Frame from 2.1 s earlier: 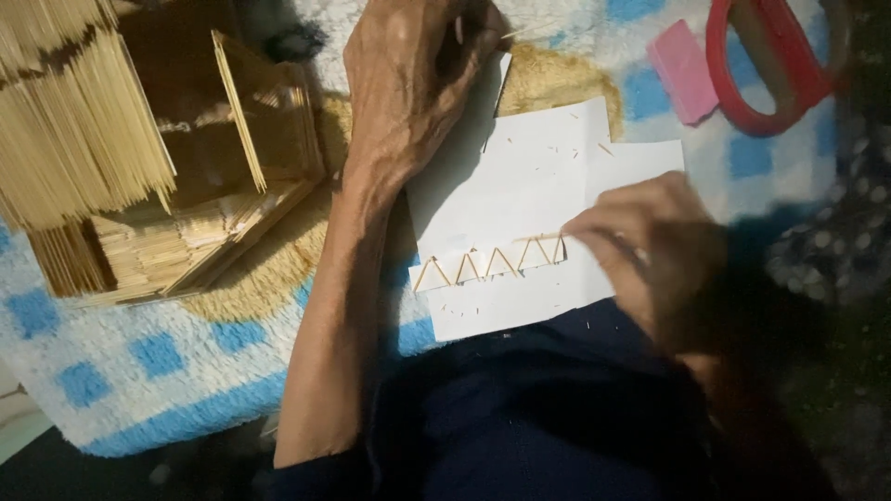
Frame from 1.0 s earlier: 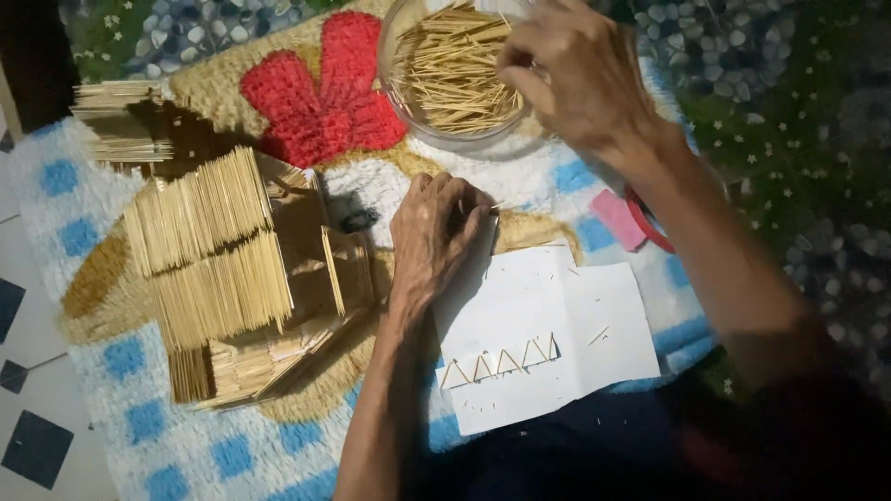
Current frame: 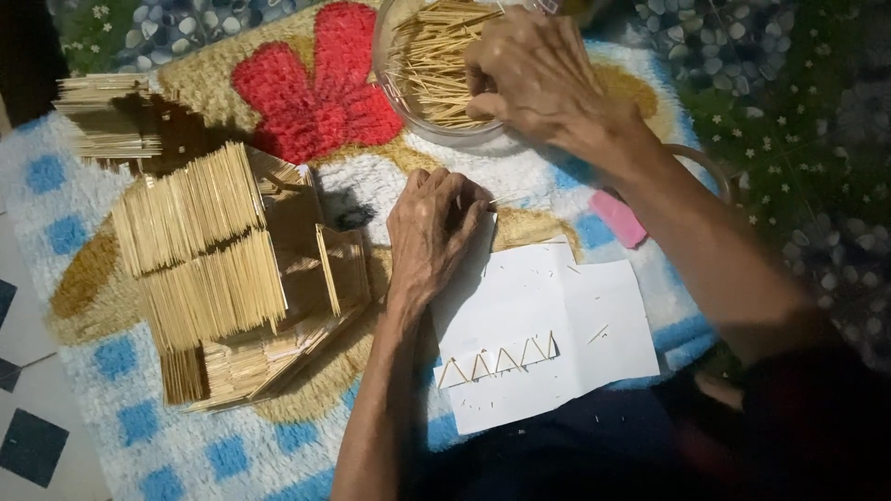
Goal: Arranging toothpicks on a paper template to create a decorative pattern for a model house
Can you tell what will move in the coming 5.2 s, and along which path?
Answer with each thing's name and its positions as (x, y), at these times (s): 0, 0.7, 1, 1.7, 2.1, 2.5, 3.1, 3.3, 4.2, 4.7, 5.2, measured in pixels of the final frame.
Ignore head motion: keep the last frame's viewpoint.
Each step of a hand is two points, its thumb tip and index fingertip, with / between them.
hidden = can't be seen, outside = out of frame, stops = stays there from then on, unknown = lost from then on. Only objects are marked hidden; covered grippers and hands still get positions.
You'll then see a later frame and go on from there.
right hand: (475, 97)/(493, 94) (486, 87)/(502, 91) (477, 74)/(496, 75) (466, 73)/(475, 65) (583, 99)/(589, 94) (678, 236)/(703, 197) (677, 214)/(693, 191) (678, 216)/(694, 191) (682, 222)/(699, 188) stops

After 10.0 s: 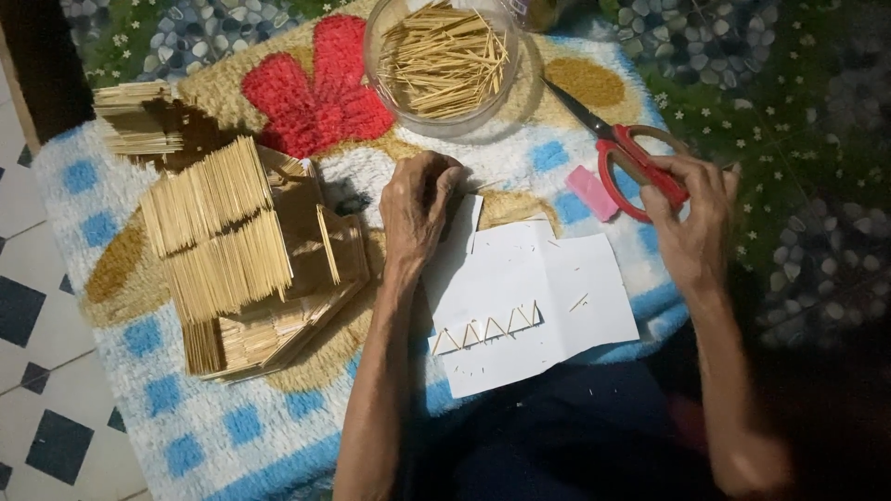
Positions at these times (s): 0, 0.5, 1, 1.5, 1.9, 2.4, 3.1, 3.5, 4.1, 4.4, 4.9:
left hand: (452, 167)/(457, 173) (454, 172)/(459, 169) (455, 172)/(460, 171) (452, 171)/(459, 171) (454, 169)/(457, 171) (439, 164)/(449, 162) (408, 156)/(429, 152) (410, 154)/(430, 153) (425, 161)/(433, 156) stops
right hand: (647, 195)/(657, 165) (647, 196)/(656, 165) (645, 194)/(656, 168) (646, 195)/(657, 164) (646, 195)/(657, 164) (651, 192)/(655, 168) (480, 192)/(483, 177) (496, 184)/(498, 180) (567, 176)/(573, 174) (629, 175)/(621, 169) (629, 167)/(623, 150)

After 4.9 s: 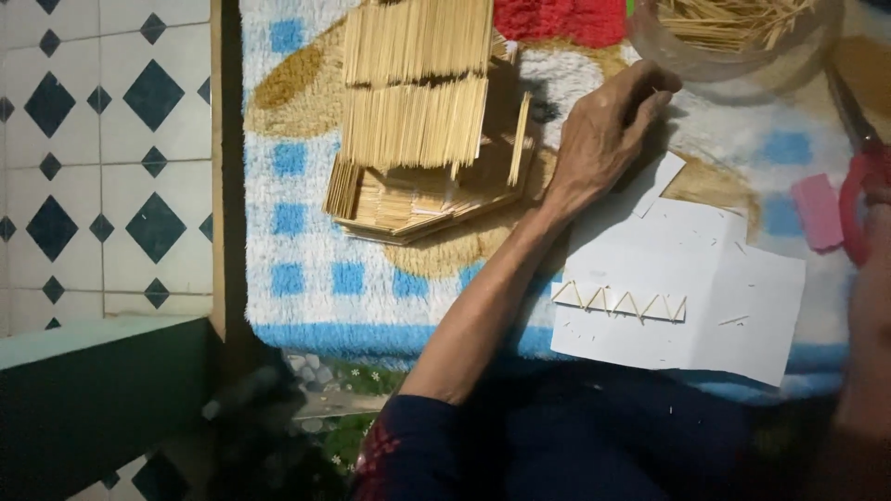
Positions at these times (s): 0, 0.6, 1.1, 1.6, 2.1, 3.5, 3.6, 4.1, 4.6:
left hand: (662, 96)/(671, 90) (677, 88)/(684, 88) (681, 88)/(692, 80) (700, 83)/(694, 86) (701, 83)/(696, 86) (687, 82)/(692, 82) (685, 82)/(685, 82) (691, 86)/(693, 89) (696, 85)/(695, 87)
right hand: (883, 199)/(879, 177) (886, 207)/outside outside (778, 277)/(795, 272) (782, 267)/(789, 275) outside outside (768, 253)/(786, 245) (743, 199)/(762, 191)

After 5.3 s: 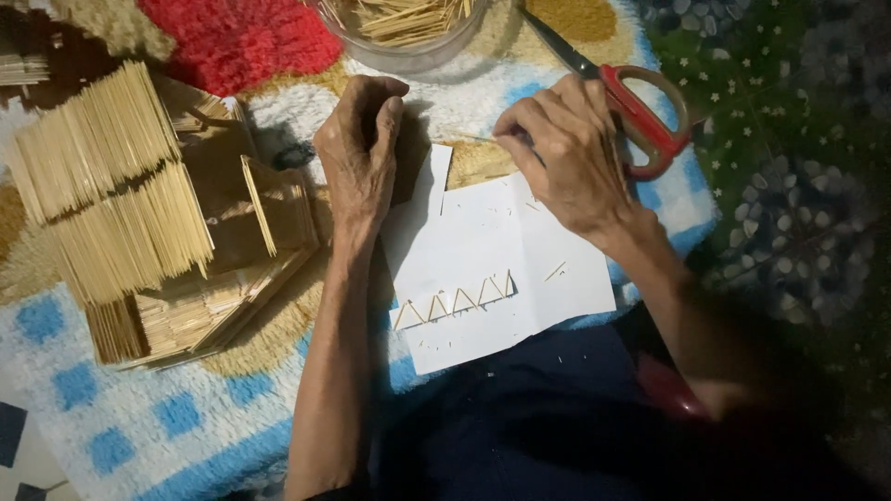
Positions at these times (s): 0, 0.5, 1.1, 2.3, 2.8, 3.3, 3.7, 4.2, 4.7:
left hand: (391, 97)/(401, 96) (391, 98)/(402, 99) (414, 119)/(404, 106) (396, 130)/(401, 118) (378, 97)/(383, 88) (381, 95)/(386, 95) stops
right hand: (496, 133)/(506, 132) (506, 212)/(509, 199) (365, 258)/(301, 270) (489, 300)/(459, 300) (568, 250)/(575, 251) (564, 267)/(575, 266) (560, 264)/(573, 263) (578, 260)/(590, 254) (572, 253)/(583, 255)

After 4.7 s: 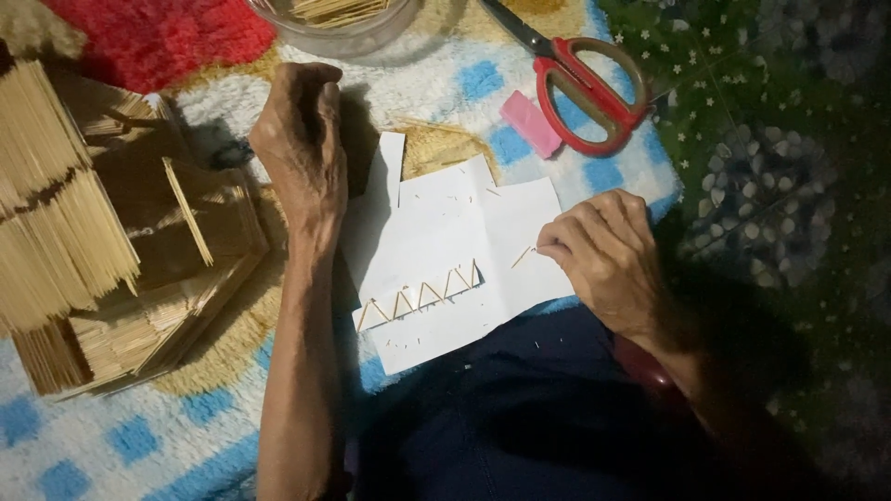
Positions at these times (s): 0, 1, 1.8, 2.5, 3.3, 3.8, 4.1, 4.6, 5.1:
right hand: (537, 237)/(547, 238) (533, 212)/(540, 218) (525, 216)/(540, 221) (520, 216)/(529, 222) (520, 218)/(528, 221) (517, 222)/(529, 220) stops

